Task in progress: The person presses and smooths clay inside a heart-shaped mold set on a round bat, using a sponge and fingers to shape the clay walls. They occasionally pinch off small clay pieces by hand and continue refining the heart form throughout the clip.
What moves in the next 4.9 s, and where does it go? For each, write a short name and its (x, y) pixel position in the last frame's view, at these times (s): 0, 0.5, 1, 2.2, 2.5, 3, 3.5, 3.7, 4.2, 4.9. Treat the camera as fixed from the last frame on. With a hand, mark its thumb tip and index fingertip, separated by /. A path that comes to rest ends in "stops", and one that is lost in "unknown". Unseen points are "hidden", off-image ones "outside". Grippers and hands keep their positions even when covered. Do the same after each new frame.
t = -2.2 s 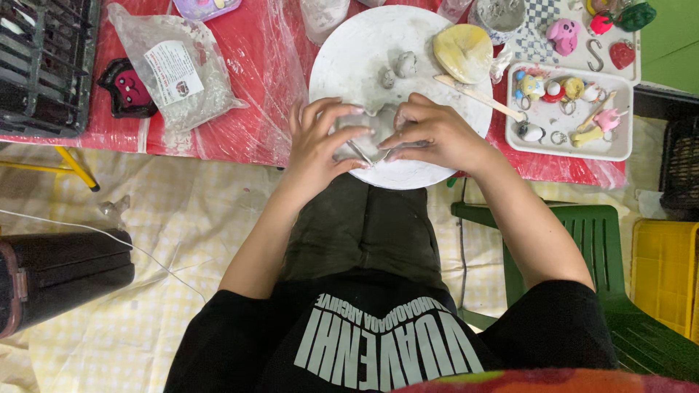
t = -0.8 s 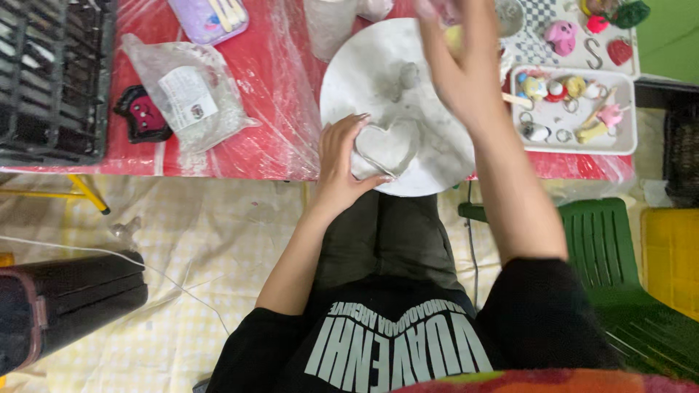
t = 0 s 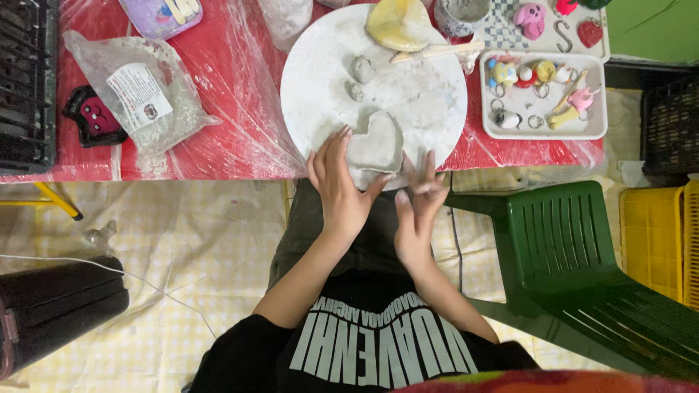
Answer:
heart-shaped clay dish: (375, 143) (375, 142) (379, 141) (393, 144) (385, 139) (379, 138) (364, 138) (357, 136) (353, 138) (343, 135)
left hand: (389, 174)/(346, 134) (390, 175)/(346, 135) (391, 176)/(348, 133) (424, 175)/(371, 125) (409, 169)/(363, 112) (397, 159)/(353, 115) (385, 169)/(336, 106) (374, 178)/(330, 103) (364, 178)/(331, 104) (351, 174)/(326, 97)
right hand: (397, 195)/(415, 185) (410, 196)/(428, 190) (405, 182)/(407, 159) (442, 146)/(452, 134) (431, 140)/(442, 133) (403, 119)/(413, 126) (422, 117)/(441, 105) (424, 122)/(448, 109) (407, 168)/(420, 149) (369, 166)/(365, 157)

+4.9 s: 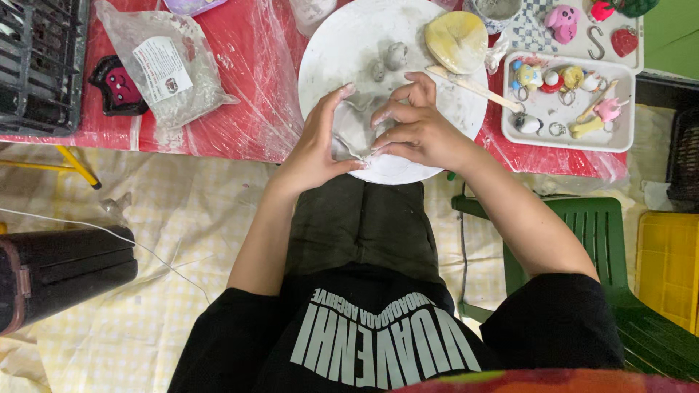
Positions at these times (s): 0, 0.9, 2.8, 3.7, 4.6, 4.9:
heart-shaped clay dish: (358, 128) (365, 126) (379, 134) (390, 124) (400, 111) (400, 110)
left hand: (362, 168)/(345, 88) (361, 166)/(363, 132) (386, 165)/(382, 157) (383, 166)/(379, 153) (405, 147)/(407, 136) (406, 146)/(407, 129)

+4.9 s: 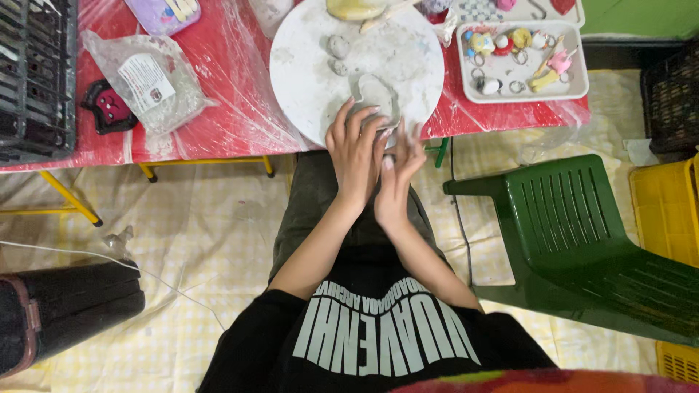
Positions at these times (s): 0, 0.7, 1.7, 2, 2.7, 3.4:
heart-shaped clay dish: (375, 100) (378, 102) (375, 104) (378, 106) (375, 107) (355, 103)
left hand: (386, 134)/(384, 117) (387, 133)/(376, 101) (386, 133)/(363, 91) (389, 138)/(364, 89) (388, 137)/(359, 90) (376, 122)/(316, 61)
right hand: (392, 149)/(417, 121) (425, 110)/(428, 93) (383, 144)/(391, 122) (440, 104)/(439, 99) (420, 121)/(427, 108) (398, 97)/(400, 94)

